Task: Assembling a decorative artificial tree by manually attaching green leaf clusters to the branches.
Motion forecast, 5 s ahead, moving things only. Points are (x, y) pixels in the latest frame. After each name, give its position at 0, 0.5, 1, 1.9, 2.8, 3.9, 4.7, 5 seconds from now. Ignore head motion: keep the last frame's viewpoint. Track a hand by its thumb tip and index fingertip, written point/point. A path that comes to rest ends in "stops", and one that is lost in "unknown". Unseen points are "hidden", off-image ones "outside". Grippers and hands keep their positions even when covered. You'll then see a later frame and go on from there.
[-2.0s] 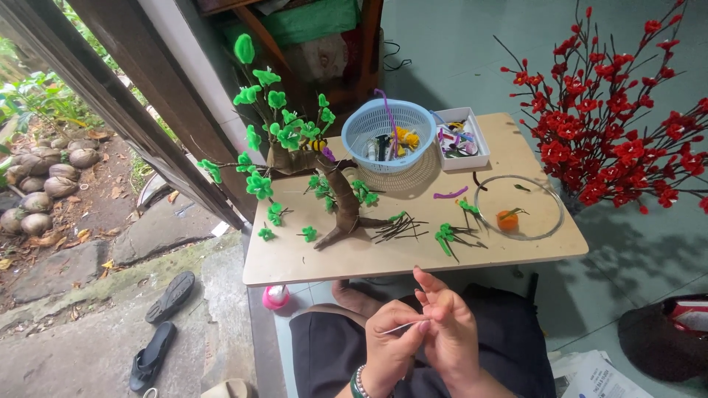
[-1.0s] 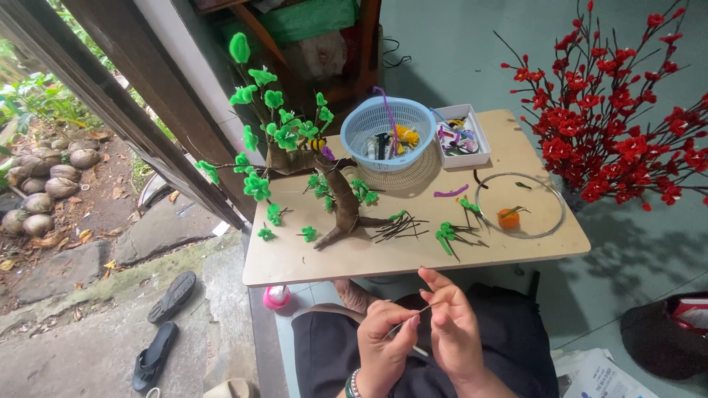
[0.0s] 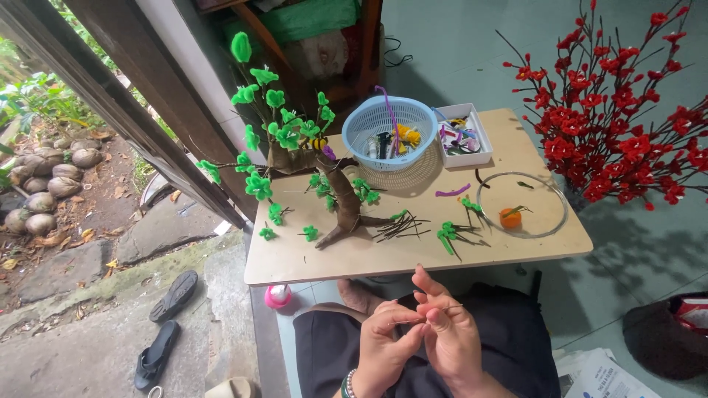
thin wire stem: (420, 320) (421, 312) (426, 307) (428, 310) (424, 311) (447, 311) (438, 296) (431, 301)
roll of brown floral tape: (412, 355) (410, 362) (410, 349) (410, 356) (420, 343) hidden (422, 334) (417, 348)
left hand: (426, 331)/(423, 323) (415, 324)/(416, 326) (413, 321)/(412, 323) (417, 325)/(420, 317) (413, 324)/(411, 313) (419, 326)/(402, 301) (419, 323)/(410, 298) (418, 320)/(407, 293)
right hand: (431, 314)/(421, 315) (432, 312)/(419, 306) (431, 309)/(420, 286) (441, 298)/(442, 304) (428, 321)/(427, 306) (420, 314)/(416, 316) (423, 307)/(418, 308) (416, 313)/(425, 316)

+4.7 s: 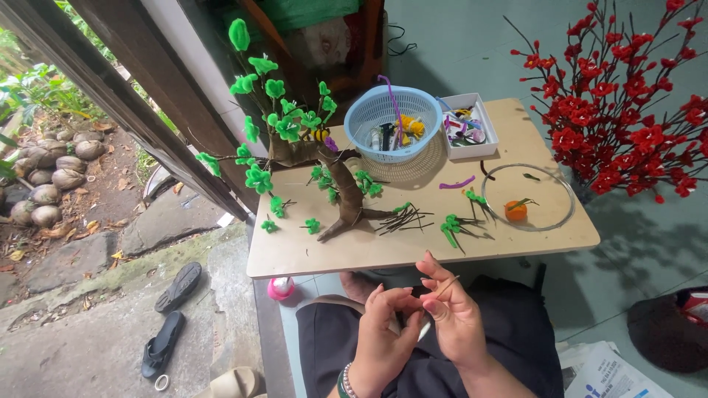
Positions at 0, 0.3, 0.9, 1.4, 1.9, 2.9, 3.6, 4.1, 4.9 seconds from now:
thin wire stem: (439, 292) (432, 297) (371, 302) (326, 280) (410, 316) (403, 310) (398, 301) (401, 302) (407, 309)
roll of brown floral tape: (424, 329) (418, 343) (414, 344) stops
left hand: (420, 318)/(411, 294) (420, 316)/(408, 289) (368, 319)/(368, 314) (342, 305)/(342, 297) (398, 327)/(407, 322) (384, 315)/(384, 302) (373, 310)/(378, 311) (392, 315)/(393, 310) (413, 333)/(405, 330)
right hand: (424, 303)/(419, 303) (417, 308)/(427, 311) (387, 337)/(382, 334) (400, 360)/(402, 345) (425, 304)/(410, 302) (427, 300)/(417, 312) (419, 303)/(404, 286) (409, 294)/(427, 302) (407, 294)/(402, 301)

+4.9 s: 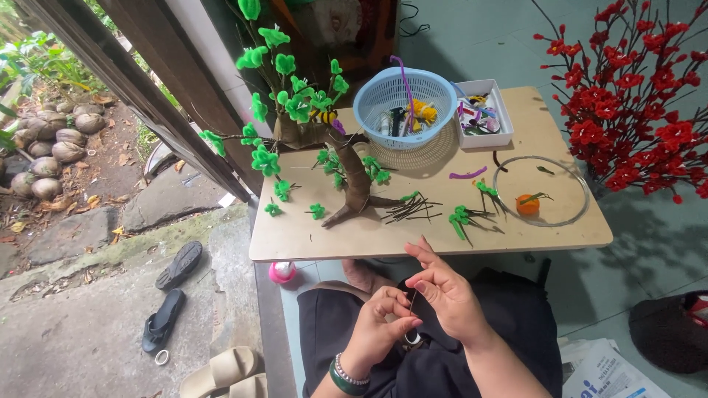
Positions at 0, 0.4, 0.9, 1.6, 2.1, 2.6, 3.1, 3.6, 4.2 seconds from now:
green pipe-cleaner leaf sprig: (456, 226) (456, 226) (456, 226) (456, 226) (456, 226) (451, 220) (431, 271) (366, 313) (392, 312)
left hand: (418, 324)/(410, 321) (420, 329)/(408, 331) (415, 349)/(412, 284) (399, 280)/(406, 271) (414, 218)/(412, 203) (433, 227)/(435, 219) (424, 276)/(431, 269) (369, 316)/(368, 300) (395, 318)/(405, 305)
right hand: (415, 286)/(409, 293) (438, 269)/(422, 287) (412, 280)/(419, 288) (483, 259)/(463, 248) (470, 248)/(471, 241) (456, 232)/(461, 233) (444, 278)/(450, 274) (419, 345)/(412, 344) (420, 329)/(420, 324)

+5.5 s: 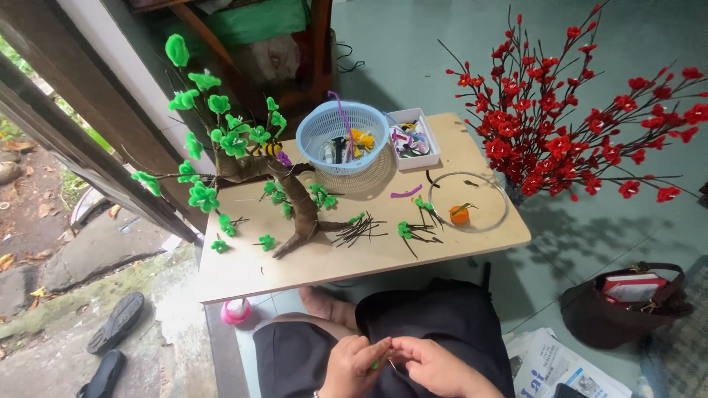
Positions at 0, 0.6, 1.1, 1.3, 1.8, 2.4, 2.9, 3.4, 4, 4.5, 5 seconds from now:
roll of brown floral tape: hidden hidden (401, 366) (400, 360) (395, 364) (394, 366) (409, 365) (422, 355) (399, 377) hidden hidden
green pipe-cleaner leaf sprig: (375, 364) (374, 356) (365, 317) (368, 313) (388, 320) (389, 323) (399, 341) (399, 321) (399, 318) (406, 340) (401, 318)
left hand: (385, 355)/(389, 340) (386, 361)/(387, 352) (369, 332)/(380, 305) (368, 325)/(376, 301) (371, 334)/(360, 333) (375, 333)/(378, 318) (386, 345)/(388, 359) (384, 332)/(389, 324) (393, 328)/(391, 324) (393, 339)/(397, 349) (396, 346)/(389, 317)
right hand: (410, 369)/(381, 353) (397, 373)/(377, 355) (388, 333)/(382, 337) (383, 333)/(378, 328) (381, 329)/(382, 319) (383, 334)/(389, 336) (404, 353)/(388, 339) (402, 331)/(399, 328) (400, 332)/(391, 314) (405, 343)/(403, 344) (405, 323)/(404, 315)

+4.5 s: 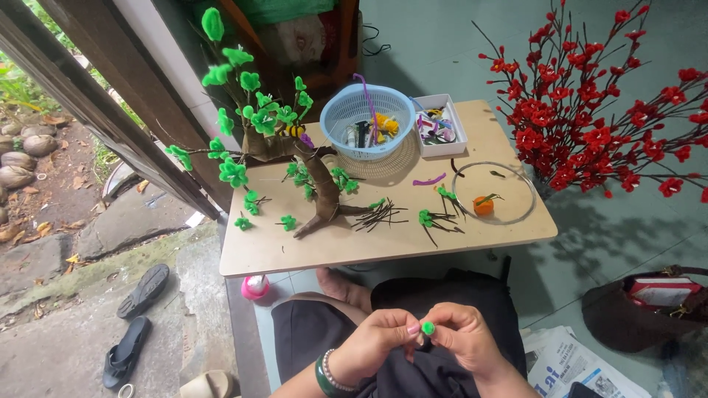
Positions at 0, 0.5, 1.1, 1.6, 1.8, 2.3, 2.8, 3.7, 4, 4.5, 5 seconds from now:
roll of brown floral tape: hidden hidden hidden (418, 354) (419, 355) (424, 358) (406, 344) (426, 352) hidden hidden hidden
green pipe-cleaner leaf sprig: (427, 328) (422, 307) (431, 316) (446, 307) (435, 307) (429, 308) (419, 301) (422, 322) (425, 322) (430, 323) hidden
left hand: (415, 327)/(418, 337) (418, 334)/(412, 305) (422, 322)/(427, 324) (425, 325)/(426, 312) (429, 326)/(425, 318) (415, 317)/(417, 319) (405, 304)/(409, 296) (422, 333)/(416, 323) (422, 345)/(420, 347) (424, 331)/(424, 330) (433, 342)/(432, 341)
right hand: (426, 332)/(425, 333) (426, 312)/(425, 304) (431, 326)/(420, 300) (443, 312)/(446, 313) (429, 314)/(437, 315) (422, 325)/(425, 304) (418, 326)/(427, 302) (428, 323)/(430, 325) (431, 339)/(430, 337) (436, 339)/(434, 314) (431, 331)/(445, 342)

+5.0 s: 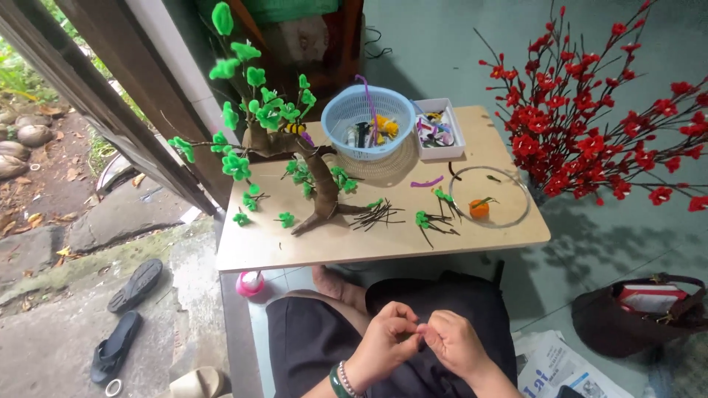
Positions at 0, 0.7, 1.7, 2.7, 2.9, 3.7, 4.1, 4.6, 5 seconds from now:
green pipe-cleaner leaf sprig: hidden hidden (425, 322) (427, 317) (430, 307) (435, 308) (425, 299) (396, 282) (331, 258)
left hand: (421, 339)/(420, 338) (417, 339)/(415, 338) (416, 334)/(413, 333) (413, 333)/(412, 325) (415, 329)/(414, 324) (415, 326)/(412, 323) (409, 325)/(407, 319) (382, 301)/(385, 301) (329, 280)/(331, 280)
right hand: (419, 328)/(433, 339) (418, 329)/(433, 339) (418, 330)/(405, 313) (417, 325)/(412, 323) (421, 316)/(425, 324) (417, 320)/(421, 322) (410, 310)/(411, 316) (385, 310)/(381, 304) (354, 358)/(352, 357)

